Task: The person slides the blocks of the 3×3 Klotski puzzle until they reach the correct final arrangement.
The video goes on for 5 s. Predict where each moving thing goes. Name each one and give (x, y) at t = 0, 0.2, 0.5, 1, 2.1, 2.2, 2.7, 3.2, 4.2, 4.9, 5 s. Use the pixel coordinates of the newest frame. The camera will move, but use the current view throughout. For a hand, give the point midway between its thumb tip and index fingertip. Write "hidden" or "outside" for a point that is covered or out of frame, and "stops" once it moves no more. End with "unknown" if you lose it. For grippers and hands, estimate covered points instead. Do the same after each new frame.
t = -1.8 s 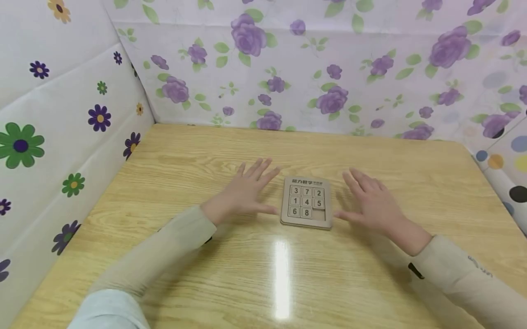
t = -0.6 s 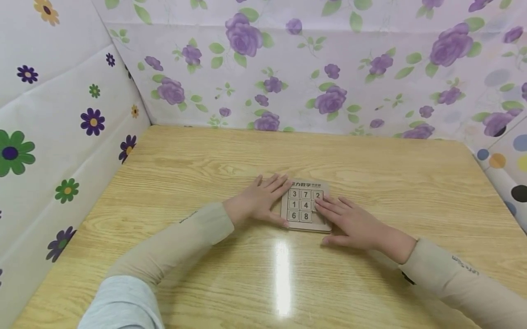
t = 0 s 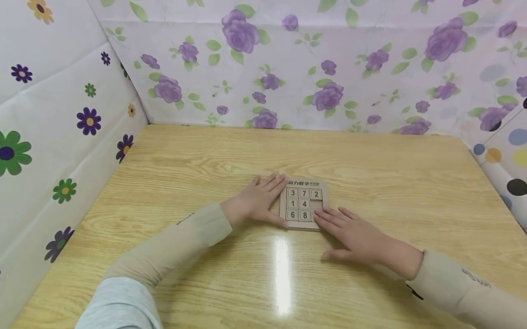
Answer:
wooden number tile 1: (292, 204) (292, 204) (292, 204) (292, 204) (292, 204) (292, 204) (292, 204) (292, 204) hidden (291, 194) (291, 193)
wooden number tile 2: (316, 194) (316, 194) (316, 195) (316, 201) stops
wooden number tile 3: (293, 193) (293, 193) (293, 193) (293, 193) (293, 193) (293, 193) (293, 193) (294, 193) (304, 193) stops
wooden number tile 7: (305, 194) (305, 194) (305, 194) (305, 194) (309, 193) (314, 193) hidden hidden (316, 193) stops
right hand: (314, 233) (314, 229) (313, 208) (314, 215) (303, 208) (306, 208) (297, 207) (289, 208) unknown

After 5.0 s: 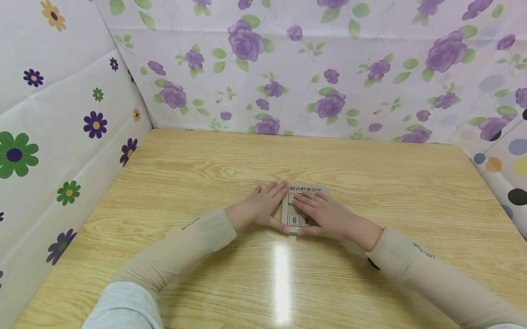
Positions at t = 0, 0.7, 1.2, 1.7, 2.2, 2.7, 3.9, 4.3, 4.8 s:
wooden number tile 2: (319, 210) (319, 210) hidden hidden hidden (319, 210) (307, 209) stops
wooden number tile 4: (306, 210) (306, 210) (306, 209) (295, 209) stops
right hand: (291, 214) (303, 210) (305, 226) (295, 225) (299, 224) (317, 222) (308, 222) (315, 213) (315, 217)

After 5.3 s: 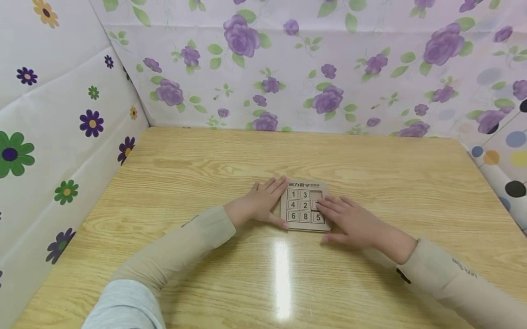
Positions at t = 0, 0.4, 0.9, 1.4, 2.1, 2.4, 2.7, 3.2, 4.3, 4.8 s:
wooden number tile 2: (306, 206) (306, 206) (306, 206) (306, 206) (306, 206) (306, 206) (305, 205) (304, 203) (305, 195) (305, 195)
wooden number tile 3: (305, 195) (305, 195) (306, 195) (311, 194) (317, 195) stops
right hand: (315, 220) (315, 219) (302, 209) (306, 209) (312, 210) (308, 216) (304, 220) (302, 219) unknown

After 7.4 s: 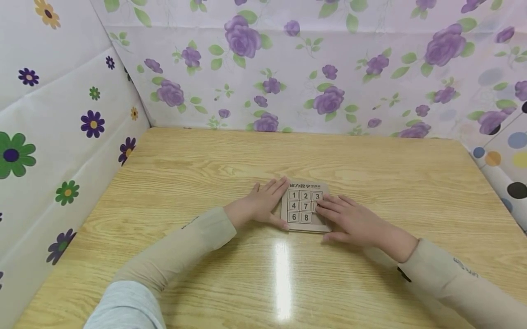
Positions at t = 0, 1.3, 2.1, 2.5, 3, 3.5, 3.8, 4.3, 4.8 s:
wooden number tile 7: (306, 207) (306, 207) (306, 207) (306, 206) (307, 215) stops
wooden number tile 8: (306, 218) (311, 217) (319, 218) stops
right hand: (315, 221) (308, 233) (314, 229) (305, 222) (307, 233) (317, 224) (315, 224) (307, 229) (311, 222)

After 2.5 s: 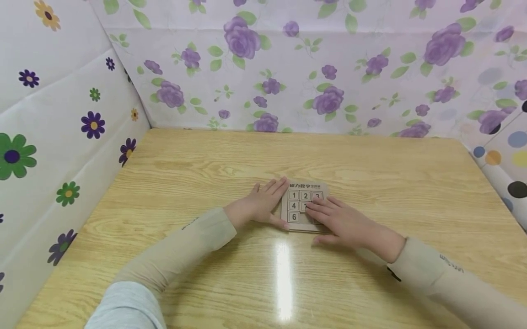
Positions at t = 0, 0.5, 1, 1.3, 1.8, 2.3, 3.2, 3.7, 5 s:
wooden number tile 5: (318, 206) (318, 206) (318, 206) (318, 206) (318, 206) (315, 206) (306, 206) stops
wooden number tile 7: (306, 207) (306, 215) (306, 216) (306, 216) (306, 217) (306, 217) (306, 217) (306, 217) (318, 218)
wooden number tile 8: (319, 218) (319, 218) (319, 218) (319, 218) (319, 218) (319, 218) (318, 217) (317, 207) (318, 207)
right hand: (305, 223) (306, 233) (316, 224) (315, 224) (307, 229) (311, 222) (315, 232) (314, 222) (316, 231)

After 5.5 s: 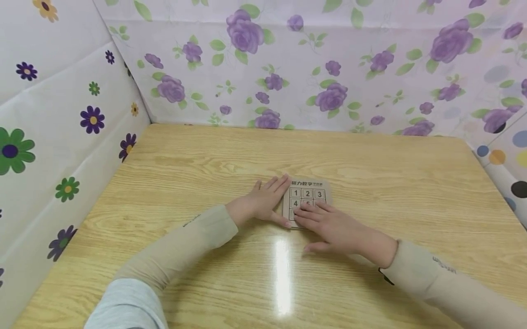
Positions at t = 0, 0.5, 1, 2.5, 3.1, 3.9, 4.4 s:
wooden number tile 5: (308, 204) (308, 204) (308, 204) (308, 204) (299, 204) stops
wooden number tile 6: (296, 215) (307, 215) (308, 216) (308, 216) (308, 216) (308, 215) (309, 208)
right hand: (295, 230) (307, 231) (303, 223) (308, 220) (300, 219) (310, 231) (309, 225)

